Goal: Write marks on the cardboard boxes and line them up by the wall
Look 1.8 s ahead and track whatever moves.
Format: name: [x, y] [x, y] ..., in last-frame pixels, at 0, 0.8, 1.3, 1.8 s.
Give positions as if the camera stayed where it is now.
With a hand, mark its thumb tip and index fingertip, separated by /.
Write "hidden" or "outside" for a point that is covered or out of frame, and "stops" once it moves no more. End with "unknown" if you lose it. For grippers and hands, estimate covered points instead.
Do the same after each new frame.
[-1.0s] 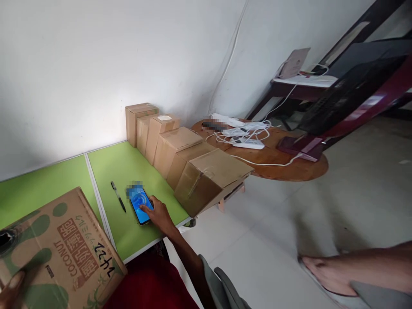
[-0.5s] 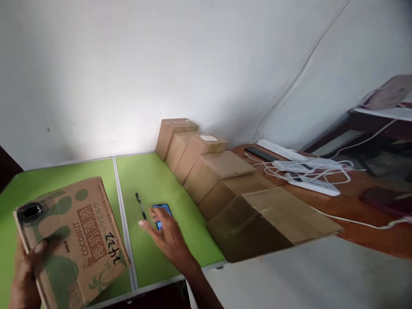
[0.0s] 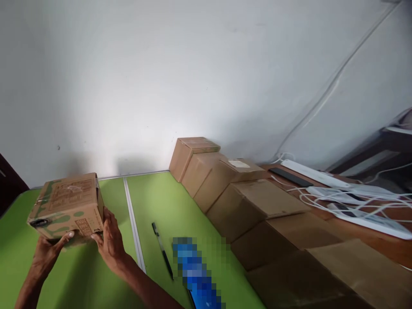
cardboard box with green coconut print: [68, 209] [79, 166] hidden hidden
right hand: [94, 236]/[104, 208] [84, 195]/[88, 179] [245, 216]/[246, 200] outside/[379, 278]

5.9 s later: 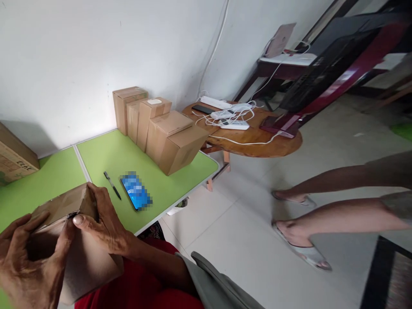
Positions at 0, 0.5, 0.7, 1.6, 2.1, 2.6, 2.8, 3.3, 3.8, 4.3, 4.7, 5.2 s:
plain cardboard box with torn corner hole: [74, 245] [74, 248] [73, 245] [79, 247] [79, 249] [78, 247] [75, 249] [74, 246] [75, 247] [76, 252] [69, 260] [77, 250]
black and clear pen: [113, 185] [113, 185] [113, 185] [111, 194] [111, 197] [116, 159] [106, 177] [106, 188] stops
smartphone: [136, 191] [136, 191] [136, 191] [136, 191] [136, 191] [136, 191] [136, 191] [136, 191] [128, 197] [73, 239] [69, 244] [119, 201]
left hand: [72, 218]/[50, 213] [55, 240]/[26, 214] [51, 237]/[27, 216] [53, 240]/[26, 219] [51, 242]/[27, 219] [50, 241]/[26, 220] [48, 240]/[26, 220] [48, 240]/[25, 218] [49, 241]/[27, 218] [50, 243]/[27, 220] [50, 243]/[30, 220] [50, 244]/[23, 222]
right hand: [68, 222]/[77, 192] [84, 199]/[80, 183] [94, 188]/[94, 183] [86, 200]/[83, 200] [83, 208]/[84, 213] [104, 174]/[106, 181] [107, 188]/[109, 190] [118, 196]/[125, 187] [129, 203]/[133, 198] [109, 236]/[99, 210] [98, 249]/[88, 224] [127, 194]/[119, 193]

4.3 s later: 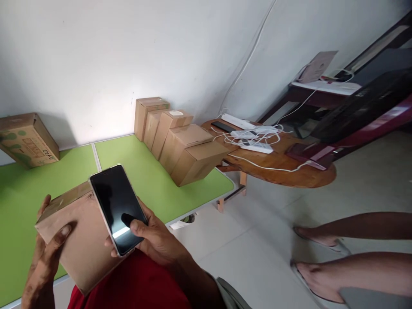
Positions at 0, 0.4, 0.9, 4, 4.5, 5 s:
plain cardboard box with torn corner hole: [84, 239] [78, 242] [86, 235] hidden [22, 162] [22, 162]
flat cardboard box with oval hole and small print: [198, 163] [198, 163] [198, 163] [198, 163] [202, 171] [159, 203]
smartphone: hidden [107, 212] [140, 194] [141, 182] stops
left hand: [68, 222]/[48, 200] [69, 222]/[50, 200] [68, 223]/[44, 200] [125, 158]/[119, 155] [175, 158]/[174, 167] [131, 192]/[132, 191]
right hand: [129, 224]/[116, 202] [117, 233]/[104, 212] [143, 192]/[133, 191] [204, 128]/[208, 124] [232, 156]/[218, 160] [205, 199]/[175, 185]

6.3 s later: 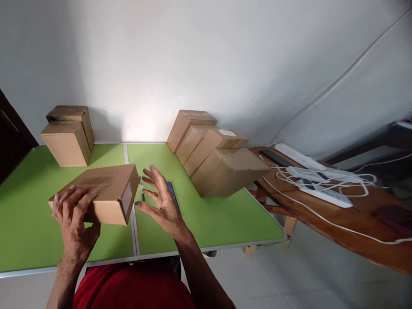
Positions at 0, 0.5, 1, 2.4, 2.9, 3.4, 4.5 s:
flat cardboard box with oval hole and small print: [100, 194] [117, 202] [123, 214] hidden [120, 221] [127, 226] [127, 225]
black and clear pen: [142, 187] hidden hidden [142, 182] [147, 197] [144, 203] [147, 193]
left hand: [92, 208]/[96, 195] [107, 206]/[94, 192] [113, 199]/[97, 194] unknown
right hand: [135, 202]/[148, 165] [137, 200]/[132, 175] [120, 193]/[136, 173] [138, 184]/[142, 188] [133, 199]/[127, 198] [126, 204]/[120, 200] [137, 190]/[132, 193]

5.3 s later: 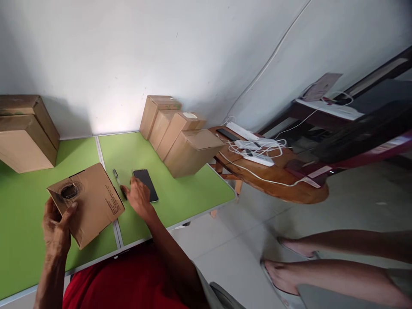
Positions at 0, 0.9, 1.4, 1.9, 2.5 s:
flat cardboard box with oval hole and small print: [88, 204] [97, 206] [111, 201] [104, 204] [95, 207]
smartphone: [145, 185] [153, 188] [81, 221] [88, 220] [150, 184]
left hand: [76, 200]/[63, 192] [95, 219]/[72, 195] [92, 229]/[79, 208] unknown
right hand: [125, 186]/[129, 184] [151, 201]/[146, 196] [79, 249]/[80, 213] [93, 241]/[84, 218] [150, 183]/[150, 188]

